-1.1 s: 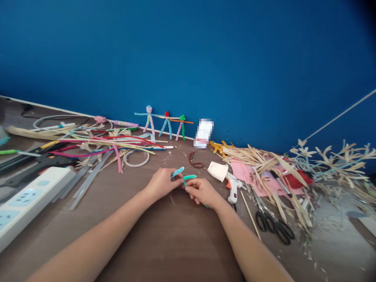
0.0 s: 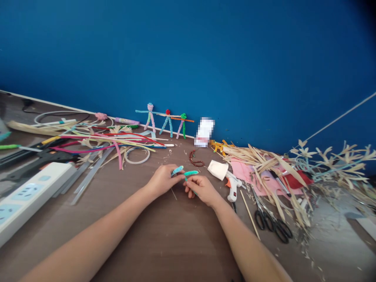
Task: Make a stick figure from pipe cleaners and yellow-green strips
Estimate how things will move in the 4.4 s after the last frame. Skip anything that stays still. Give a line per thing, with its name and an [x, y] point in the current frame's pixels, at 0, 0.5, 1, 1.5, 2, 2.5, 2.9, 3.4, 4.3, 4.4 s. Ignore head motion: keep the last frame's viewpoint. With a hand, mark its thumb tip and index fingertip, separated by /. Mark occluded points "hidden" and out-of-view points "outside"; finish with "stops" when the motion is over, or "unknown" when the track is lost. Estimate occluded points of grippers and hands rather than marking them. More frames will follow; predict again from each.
blue and green pipe cleaner stick figure: [182, 173] [179, 171] [182, 174] [189, 171] [184, 172] [183, 170] [184, 171] [184, 170] [185, 180] [186, 186]
left hand: [184, 176]/[185, 175] [184, 177]/[182, 167] [188, 181]/[183, 157] [182, 165]/[182, 178] [188, 179]/[189, 175] [188, 175]/[187, 170] [187, 177]/[186, 172] [185, 176]/[184, 173] [184, 186]/[185, 187] [186, 190]/[186, 192]
right hand: [185, 182]/[185, 188] [186, 180]/[182, 178] [190, 174]/[189, 183] [205, 166]/[200, 169] [196, 172]/[191, 175] [191, 178]/[188, 180] [192, 182]/[191, 181] [193, 182]/[192, 181] [193, 185]/[190, 182] [193, 189]/[191, 187]

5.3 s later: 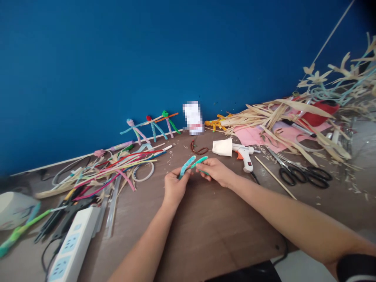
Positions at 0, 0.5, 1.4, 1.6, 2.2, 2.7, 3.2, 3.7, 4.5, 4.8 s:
blue and green pipe cleaner stick figure: [189, 166] [190, 166] [191, 175] [186, 167] [186, 166] [185, 165] [187, 167] stops
left hand: [191, 171]/[190, 166] [188, 173]/[191, 172] [195, 179]/[196, 176] [191, 171]/[191, 168] [192, 170]/[190, 166] [190, 170]/[189, 167] [193, 171]/[193, 170] [193, 172]/[193, 169] [191, 171]/[192, 170] [193, 174]/[195, 174]
right hand: [195, 165]/[197, 172] [199, 173]/[199, 175] [198, 172]/[198, 173] [196, 170]/[198, 172] [200, 172]/[197, 170] [200, 170]/[196, 171] [196, 167]/[195, 169] [196, 167]/[196, 170] [199, 171]/[199, 172] [198, 172]/[199, 174]

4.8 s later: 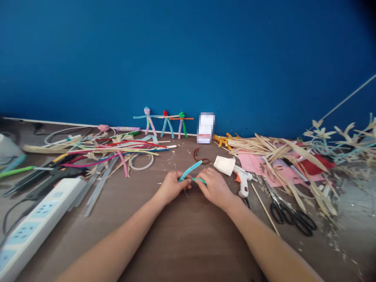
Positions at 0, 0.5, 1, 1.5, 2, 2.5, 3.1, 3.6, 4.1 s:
blue and green pipe cleaner stick figure: [188, 173] [192, 181] [186, 170] [186, 169] [196, 185] [186, 170] [190, 174] [193, 180] [188, 170]
left hand: [192, 180]/[193, 180] [194, 187]/[196, 187] [191, 174]/[191, 173] [191, 174]/[190, 173] [197, 190]/[196, 192] [191, 175]/[192, 174] [193, 181]/[194, 182] [197, 187]/[196, 189] [192, 175]/[193, 175]

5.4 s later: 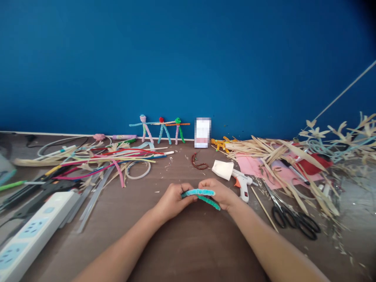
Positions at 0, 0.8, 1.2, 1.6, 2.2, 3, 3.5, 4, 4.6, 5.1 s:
blue and green pipe cleaner stick figure: [197, 195] [188, 181] [188, 182] [189, 182] [185, 178] [184, 179] [185, 178] [188, 181] [192, 189] [193, 190]
left hand: [195, 197]/[195, 199] [193, 188]/[193, 189] [194, 188]/[192, 191] [194, 188]/[192, 191] [191, 188]/[188, 190] [190, 190]/[186, 192] [191, 190]/[188, 192] [189, 192]/[190, 193] [188, 194]/[187, 198] [189, 195]/[188, 197]
right hand: [197, 192]/[203, 195] [196, 189]/[193, 189] [196, 189]/[195, 190] [195, 190]/[196, 191] [196, 190]/[197, 193] [195, 191]/[196, 196] [195, 189]/[193, 191] [196, 190]/[192, 189] [196, 192]/[193, 192] [197, 193]/[195, 194]

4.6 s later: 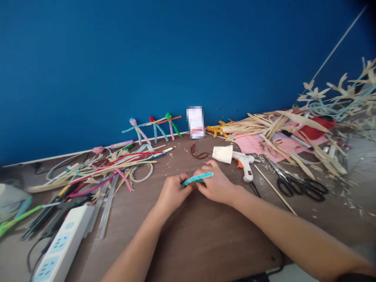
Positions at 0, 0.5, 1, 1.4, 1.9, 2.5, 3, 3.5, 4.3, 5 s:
blue and green pipe cleaner stick figure: [194, 179] [196, 180] [195, 180] [196, 181] [188, 173] [193, 175] [189, 168] [189, 170] [185, 184] [185, 184]
left hand: [191, 186]/[191, 189] [193, 185]/[192, 188] [191, 185]/[191, 187] [193, 186]/[193, 188] [189, 179]/[187, 174] [194, 183]/[190, 179] [188, 175]/[187, 174] [188, 173]/[188, 177] [154, 165]/[160, 161] unknown
right hand: [198, 182]/[196, 182] [200, 182]/[198, 184] [199, 183]/[197, 184] [197, 184]/[198, 186] [199, 182]/[193, 175] [196, 181]/[196, 184] [197, 172]/[197, 174] [198, 170]/[200, 175] [197, 183]/[197, 185] [198, 183]/[196, 184]

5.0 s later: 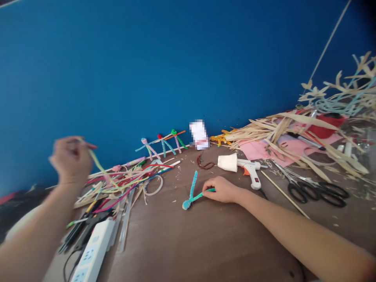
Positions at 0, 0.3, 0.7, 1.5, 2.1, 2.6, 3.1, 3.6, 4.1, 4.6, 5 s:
blue and green pipe cleaner stick figure: [193, 195] [193, 195] [195, 195] [193, 183] [195, 189] [199, 190] [179, 177] [186, 180] [187, 182] [190, 184] [192, 186]
yellow-green pipe cleaner strip: hidden hidden hidden [195, 156] [251, 170] [211, 203] [226, 204] [229, 212] [228, 220] [234, 221] [234, 225]
right hand: [205, 193]/[204, 195] [205, 193]/[203, 195] [205, 186]/[203, 183] [207, 176]/[203, 168] [214, 171]/[212, 170] [210, 174]/[203, 173] [212, 177]/[208, 169] [200, 186]/[199, 187] [202, 193]/[200, 192] [198, 189]/[200, 189] [197, 188]/[201, 194]

